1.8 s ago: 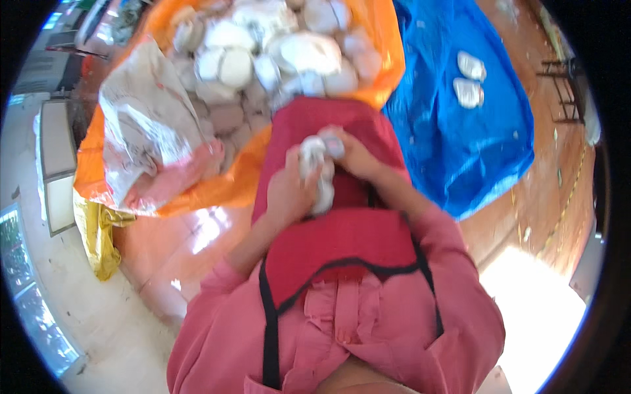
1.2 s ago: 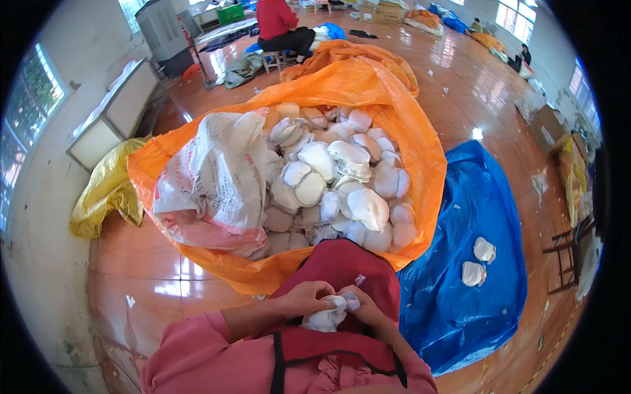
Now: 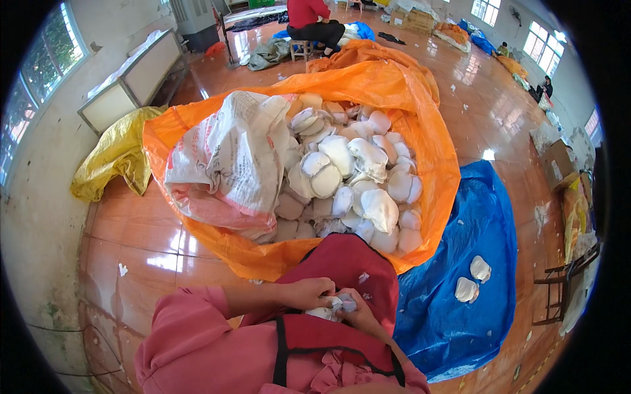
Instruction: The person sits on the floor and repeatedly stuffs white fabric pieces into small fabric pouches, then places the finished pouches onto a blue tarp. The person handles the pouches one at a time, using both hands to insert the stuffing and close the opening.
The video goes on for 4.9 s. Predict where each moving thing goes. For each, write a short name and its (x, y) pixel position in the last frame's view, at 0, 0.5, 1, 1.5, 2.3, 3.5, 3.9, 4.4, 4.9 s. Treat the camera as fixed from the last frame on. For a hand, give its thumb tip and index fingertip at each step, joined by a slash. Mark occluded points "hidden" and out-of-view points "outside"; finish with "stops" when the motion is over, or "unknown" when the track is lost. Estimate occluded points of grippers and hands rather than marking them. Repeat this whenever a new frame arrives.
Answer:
white and grey plush fabric pouch: (334, 307) (332, 309) (329, 305) (328, 307) (332, 310) (339, 303) (335, 300) (349, 298) (349, 294)
left hand: (331, 306)/(329, 296) (329, 306)/(329, 299) (327, 301)/(333, 290) (324, 299)/(325, 291) (323, 305)/(324, 298) (338, 293)/(336, 286) (339, 299)/(348, 286) (354, 290)/(350, 280) (342, 297)/(348, 287)
right hand: (334, 314)/(337, 295) (334, 315)/(336, 294) (336, 308)/(341, 287) (328, 305)/(334, 291) (333, 310)/(336, 298) (340, 297)/(350, 289) (350, 298)/(357, 291) (357, 285)/(366, 281) (366, 297)/(364, 279)

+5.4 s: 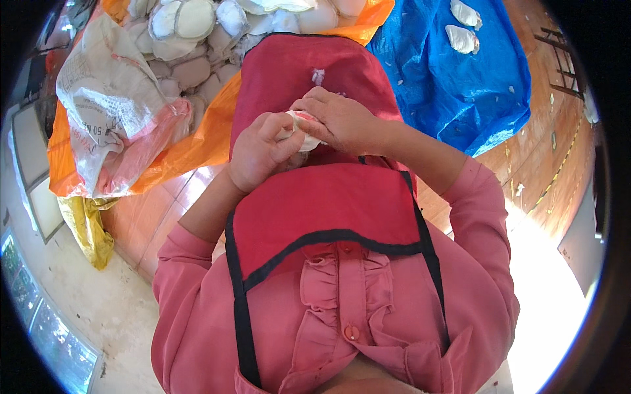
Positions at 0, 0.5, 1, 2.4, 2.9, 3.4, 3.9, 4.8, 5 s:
white and grey plush fabric pouch: (302, 136) (301, 118) (304, 125) (290, 131) (294, 134) (303, 141) (299, 137) (302, 133) (301, 132)
left hand: (294, 151)/(299, 139) (296, 128)/(296, 121) (298, 138)/(300, 113) (285, 131)/(281, 118) (282, 118)/(283, 109) (298, 136)/(287, 131) (290, 137)/(280, 123) (309, 136)/(291, 115) (302, 140)/(292, 120)
right hand: (300, 124)/(298, 113) (308, 92)/(296, 102) (306, 94)/(300, 100) (312, 110)/(291, 99) (293, 109)/(290, 97) (292, 108)/(289, 104) (284, 100)/(290, 98) (280, 98)/(286, 93) (281, 105)/(285, 103)

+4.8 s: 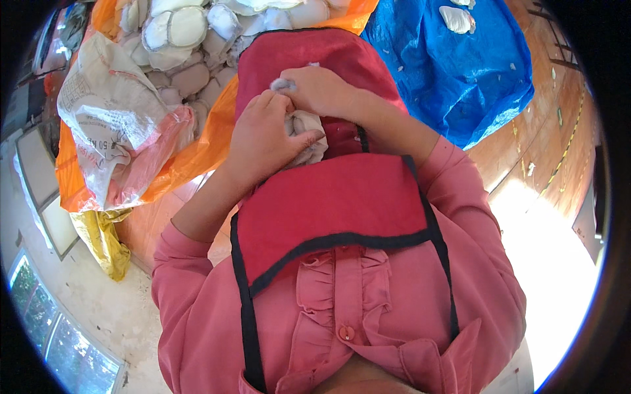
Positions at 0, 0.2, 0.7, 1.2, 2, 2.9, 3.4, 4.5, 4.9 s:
white and grey plush fabric pouch: (304, 128) (302, 126) (292, 130) (290, 128) (305, 115) (308, 113) (284, 115) (282, 140) (284, 140)
left hand: (310, 130)/(290, 110) (304, 135)/(292, 115) (285, 138)/(276, 134) (280, 117)/(274, 112) (305, 116)/(288, 107) (310, 123)/(294, 114) (279, 114)/(267, 113) (281, 149)/(272, 136) (282, 152)/(268, 137)
right hand: (278, 96)/(284, 89) (280, 102)/(284, 99) (275, 108)/(272, 101) (282, 101)/(281, 86) (289, 79)/(296, 73) (287, 80)/(294, 79) (297, 93)/(277, 77) (291, 137)/(282, 110) (299, 136)/(282, 108)

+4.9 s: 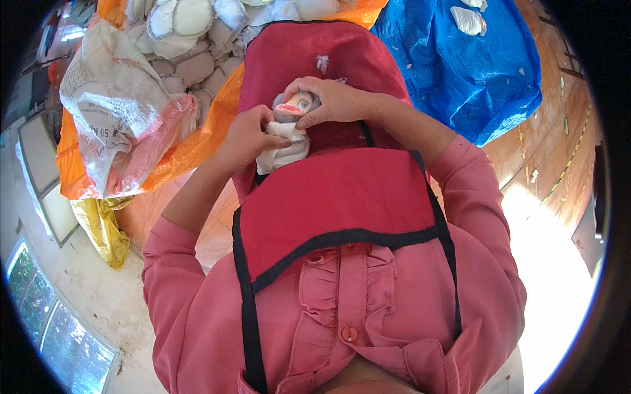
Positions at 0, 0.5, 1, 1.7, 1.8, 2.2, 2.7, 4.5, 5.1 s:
white and grey plush fabric pouch: (287, 132) (297, 126) (299, 127) (303, 129) (302, 123) (292, 114) (285, 116) (293, 125) (298, 124)
left hand: (285, 145)/(272, 129) (294, 142)/(288, 119) (294, 138)/(282, 130) (298, 144)/(283, 137) (294, 138)/(281, 131) (278, 115)/(265, 110) (276, 120)/(264, 113) (285, 129)/(277, 122) (287, 127)/(283, 122)
right hand: (302, 129)/(286, 100) (317, 128)/(298, 96) (290, 113)/(298, 98) (290, 101)/(297, 99) (288, 99)/(296, 98) (287, 83)/(291, 84) (296, 107)/(294, 102) (295, 114)/(294, 106) (287, 111)/(293, 103)

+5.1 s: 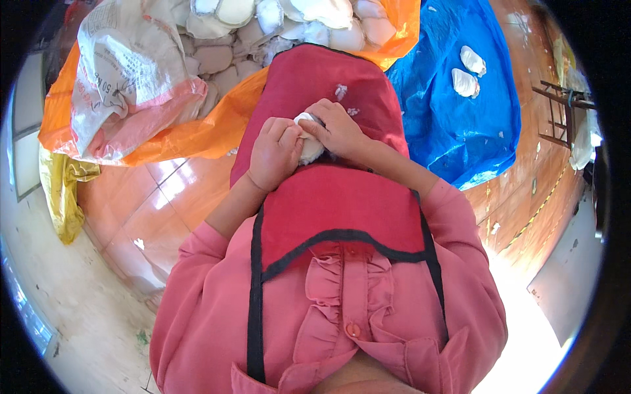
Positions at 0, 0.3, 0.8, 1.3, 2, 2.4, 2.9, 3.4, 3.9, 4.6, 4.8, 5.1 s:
white and grey plush fabric pouch: (310, 139) (312, 140) (315, 133) (299, 134) (303, 134) (304, 133) (320, 120) (317, 130) (316, 133) (307, 132) (309, 129) (304, 138)
left hand: (299, 139)/(298, 132) (304, 140)/(301, 129) (307, 140)/(301, 123) (301, 140)/(291, 124) (293, 137)/(289, 125) (311, 148)/(312, 134) (291, 108)/(296, 99) (297, 118)/(297, 107) (299, 129)/(303, 119) (306, 125)/(307, 102) (301, 119)/(306, 103) (303, 131)/(304, 117)
right hand: (303, 125)/(307, 119) (309, 116)/(309, 120) (320, 111)/(318, 114) (300, 107)/(302, 111) (301, 112)/(306, 116) (295, 112)/(303, 116) (329, 111)/(316, 95) (316, 125)/(316, 108) (312, 121)/(316, 112) (307, 119)/(314, 111) (309, 116)/(317, 107) (308, 120)/(316, 113)

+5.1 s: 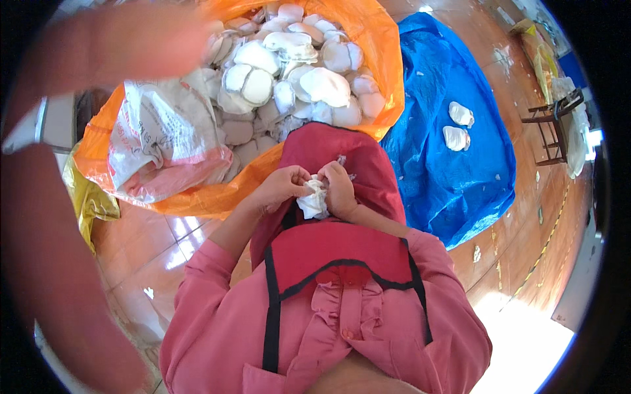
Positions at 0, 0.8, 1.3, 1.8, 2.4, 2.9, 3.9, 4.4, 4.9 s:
left hand: (311, 191)/(312, 180) (323, 206)/(316, 187) (315, 195)/(308, 187) (309, 186)/(304, 176) (321, 185)/(318, 177) (316, 191)/(319, 176) (311, 187)/(308, 177) (319, 186)/(318, 179) (318, 188)/(318, 179)
right hand: (316, 183)/(322, 177) (324, 190)/(326, 185) (322, 201)/(319, 188) (312, 189)/(313, 175) (314, 190)/(313, 180) (324, 179)/(324, 173) (315, 194)/(318, 182) (313, 188)/(315, 175) (320, 192)/(314, 174)

